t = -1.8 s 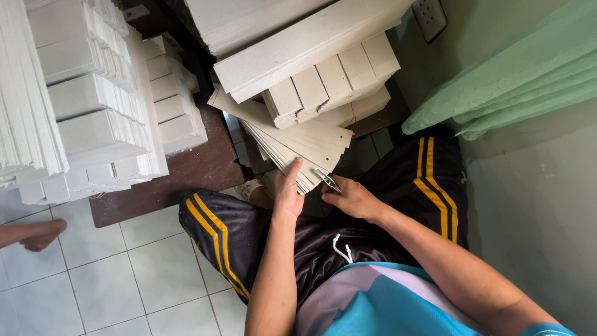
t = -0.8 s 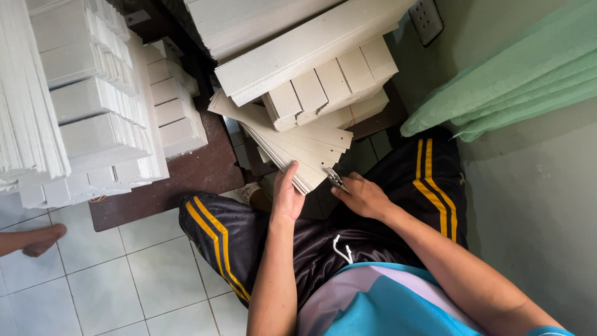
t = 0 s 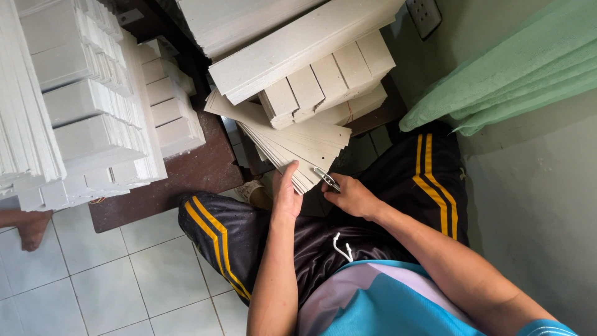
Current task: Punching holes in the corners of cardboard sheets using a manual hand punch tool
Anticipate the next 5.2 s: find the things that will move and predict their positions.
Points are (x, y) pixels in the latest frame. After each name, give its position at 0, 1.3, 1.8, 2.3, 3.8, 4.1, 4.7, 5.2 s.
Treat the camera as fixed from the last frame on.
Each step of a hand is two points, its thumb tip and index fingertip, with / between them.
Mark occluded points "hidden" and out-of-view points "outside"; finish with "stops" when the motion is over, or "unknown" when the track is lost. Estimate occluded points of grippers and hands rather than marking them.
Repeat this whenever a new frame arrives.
right hand: (324, 196)/(324, 193) (319, 197)/(323, 201) (325, 192)/(326, 190) (334, 187)/(339, 188) (323, 197)/(323, 194) (329, 189)/(331, 185) (326, 194)/(334, 195) (318, 195)/(326, 205)

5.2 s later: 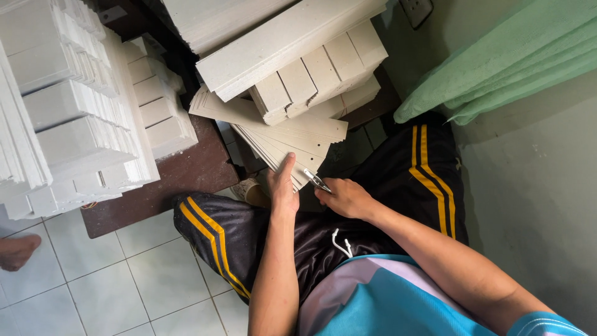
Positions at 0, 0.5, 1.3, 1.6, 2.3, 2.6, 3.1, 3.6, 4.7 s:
metal hand hole punch: (317, 181) (318, 178) (330, 173) (326, 175) (319, 179) (318, 176) (318, 178) (322, 171) (324, 177)
left hand: (293, 158)/(282, 155) (292, 155)/(285, 151) (279, 155)/(278, 148) (287, 157)/(280, 152) (288, 157)/(279, 152) (289, 156)/(280, 150) (289, 156)/(281, 152) (293, 157)/(283, 152) (288, 157)/(278, 153)
right hand: (315, 192)/(323, 202) (314, 193)/(315, 192) (329, 184)/(338, 186) (326, 185)/(335, 190) (318, 191)/(322, 198) (315, 191)/(320, 195) (314, 194)/(317, 192) (324, 185)/(329, 180) (322, 189)/(326, 197)

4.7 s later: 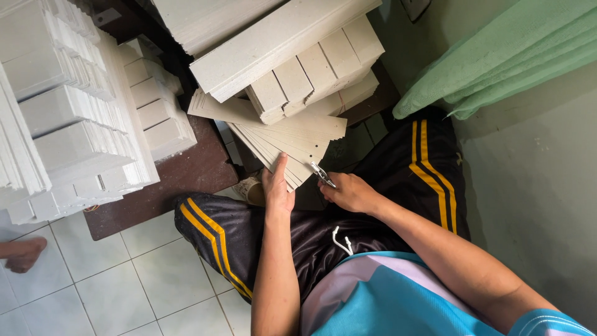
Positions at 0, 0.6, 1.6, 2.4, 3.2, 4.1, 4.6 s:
left hand: (286, 155)/(276, 151) (286, 155)/(278, 151) (290, 154)/(280, 150) (292, 153)/(281, 149) (289, 153)/(281, 150) (290, 154)/(278, 150) (272, 152)/(273, 144)
right hand: (320, 187)/(325, 195) (317, 188)/(322, 196) (314, 189)/(315, 188) (322, 184)/(329, 184) (309, 193)/(309, 191) (320, 184)/(323, 178) (330, 184)/(338, 187)

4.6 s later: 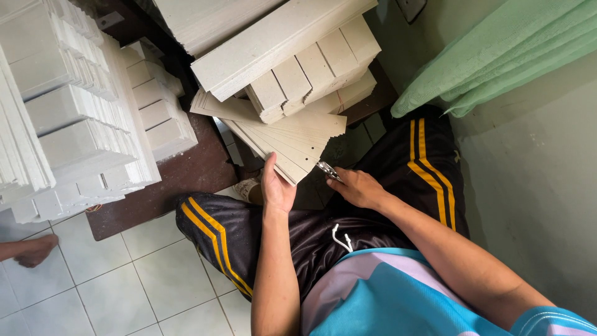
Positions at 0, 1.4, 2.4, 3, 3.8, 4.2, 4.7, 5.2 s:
metal hand hole punch: (329, 171) (322, 176) (315, 171) (319, 169) (311, 177) (315, 170) (320, 169) (321, 172)
left hand: (272, 150)/(273, 143) (283, 154)/(276, 150) (287, 155)/(280, 151) (290, 152)/(280, 150) (289, 151)/(279, 149) (286, 153)/(279, 150) (271, 148)/(273, 145) (280, 154)/(274, 150)
right hand: (329, 182)/(338, 186) (320, 187)/(328, 193) (318, 185)/(316, 182) (320, 181)/(329, 180) (306, 192)/(308, 189) (315, 183)/(318, 178) (320, 179)/(332, 182) (324, 183)/(332, 184)

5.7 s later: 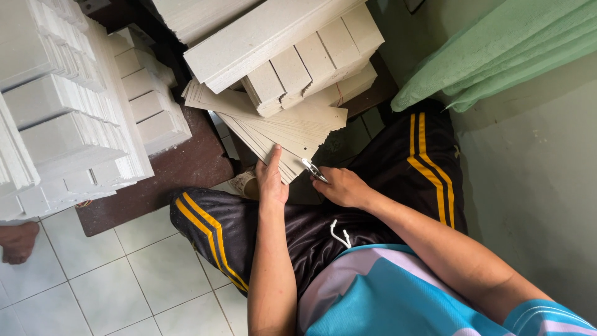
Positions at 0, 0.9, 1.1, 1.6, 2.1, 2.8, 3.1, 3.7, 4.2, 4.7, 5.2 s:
right hand: (313, 181)/(322, 187) (318, 175)/(325, 170) (320, 173)/(325, 171) (310, 183)/(321, 189) (304, 187)/(308, 185) (318, 178)/(325, 182) (321, 178)/(331, 182) (316, 180)/(321, 189) (308, 182)/(315, 191) (310, 186)/(310, 185) (317, 177)/(326, 177)

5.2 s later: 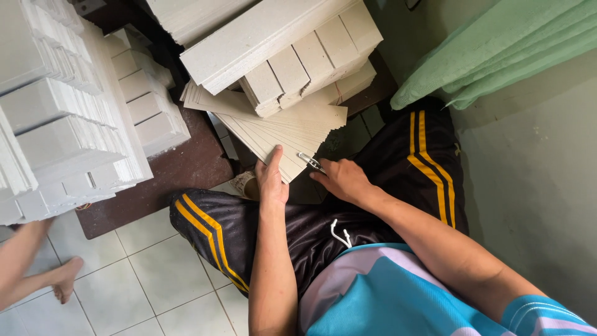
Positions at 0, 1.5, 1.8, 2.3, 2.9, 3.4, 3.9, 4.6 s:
right hand: (317, 177)/(326, 176) (316, 180)/(325, 184) (308, 184)/(315, 188) (307, 182)/(306, 180) (315, 179)/(319, 175) (307, 186)/(313, 193) (301, 187)/(303, 187) (318, 179)/(322, 182)

